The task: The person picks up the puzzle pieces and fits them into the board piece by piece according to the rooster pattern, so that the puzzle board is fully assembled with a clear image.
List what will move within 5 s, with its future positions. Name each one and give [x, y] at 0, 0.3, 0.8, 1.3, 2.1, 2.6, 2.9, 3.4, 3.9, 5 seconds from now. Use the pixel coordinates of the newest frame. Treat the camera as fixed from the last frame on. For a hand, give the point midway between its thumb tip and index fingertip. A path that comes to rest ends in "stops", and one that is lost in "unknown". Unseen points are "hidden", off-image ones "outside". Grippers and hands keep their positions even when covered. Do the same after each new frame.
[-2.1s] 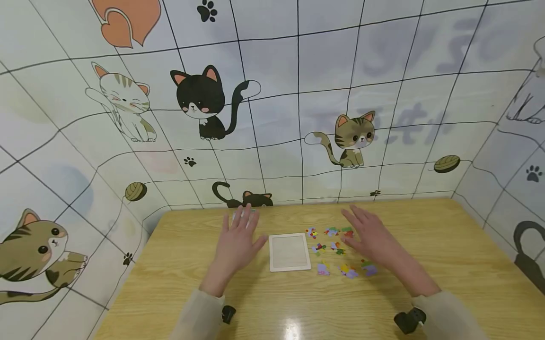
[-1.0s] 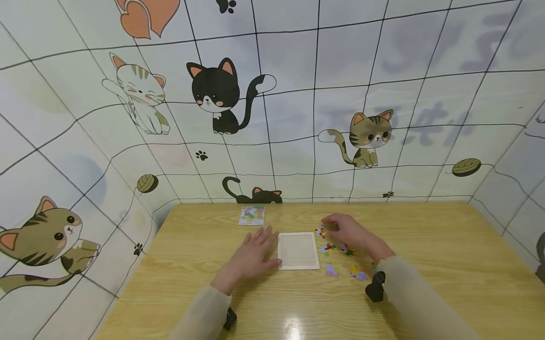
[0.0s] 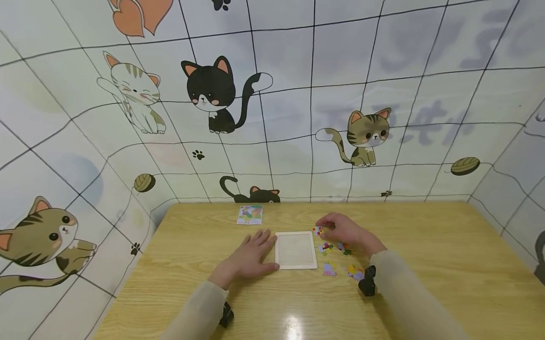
puzzle piece with rooster head: [319, 230] [319, 230] [319, 230] [320, 230] [293, 234] [285, 237] stops
right hand: [322, 231] [322, 231] [323, 231] [324, 227] [299, 229] [291, 235] stops

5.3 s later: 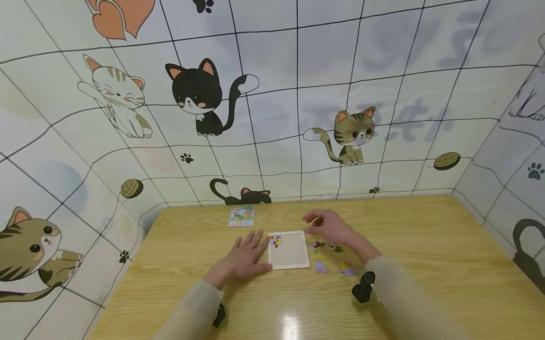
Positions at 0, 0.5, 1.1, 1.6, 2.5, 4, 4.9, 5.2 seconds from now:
blue and green puzzle piece: [331, 230] [331, 230] [331, 230] [331, 229] [331, 225] [288, 235] stops
right hand: [308, 225] [337, 223] [333, 228] [332, 230] [333, 224] [290, 237] stops

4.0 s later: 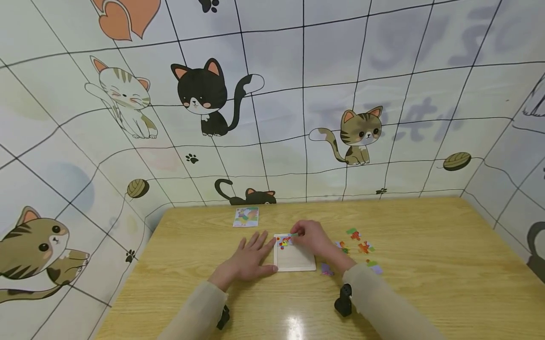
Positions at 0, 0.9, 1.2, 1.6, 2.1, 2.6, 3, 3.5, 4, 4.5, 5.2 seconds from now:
right hand: [295, 238] [294, 239] [294, 240] [293, 240] [293, 242] [292, 242] [292, 242] [303, 231] [345, 218] [357, 227] [356, 233]

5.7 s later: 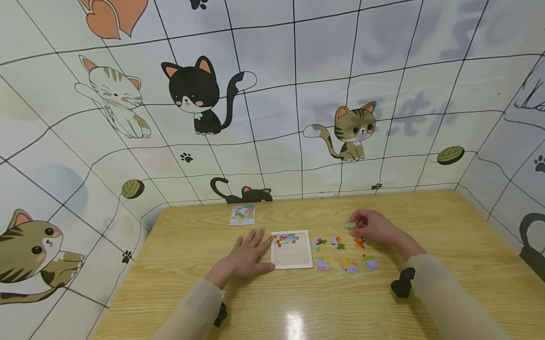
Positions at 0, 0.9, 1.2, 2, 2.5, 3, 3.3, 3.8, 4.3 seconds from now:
green and red corner puzzle piece: [352, 226] [322, 228] [310, 233] [300, 236] stops
right hand: [353, 228] [325, 226] [314, 230] [304, 233] [304, 235] [303, 236] [302, 236] [302, 238] [302, 240]

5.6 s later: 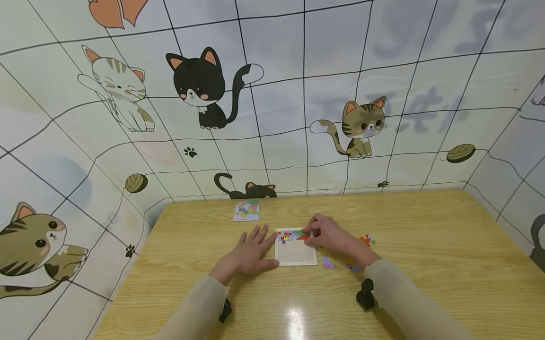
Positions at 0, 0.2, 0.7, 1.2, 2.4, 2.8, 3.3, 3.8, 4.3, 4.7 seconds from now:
puzzle piece with dark red and blue patch: [320, 243] [320, 243] [320, 243] [320, 243] [324, 238] [310, 235] [292, 239] [284, 243] stops
right hand: [307, 238] [307, 238] [312, 231] [327, 235] [329, 239] [317, 236] [301, 240] [292, 244] stops

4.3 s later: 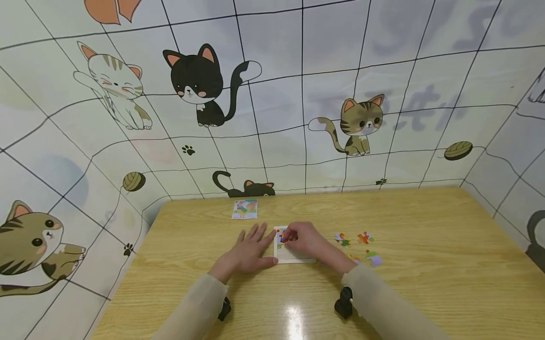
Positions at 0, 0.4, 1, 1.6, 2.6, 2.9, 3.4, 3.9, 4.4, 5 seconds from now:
right hand: [289, 243] [286, 242] [286, 242] [285, 243] [299, 233] [324, 225] [344, 231] [346, 238] [342, 239] [341, 240]

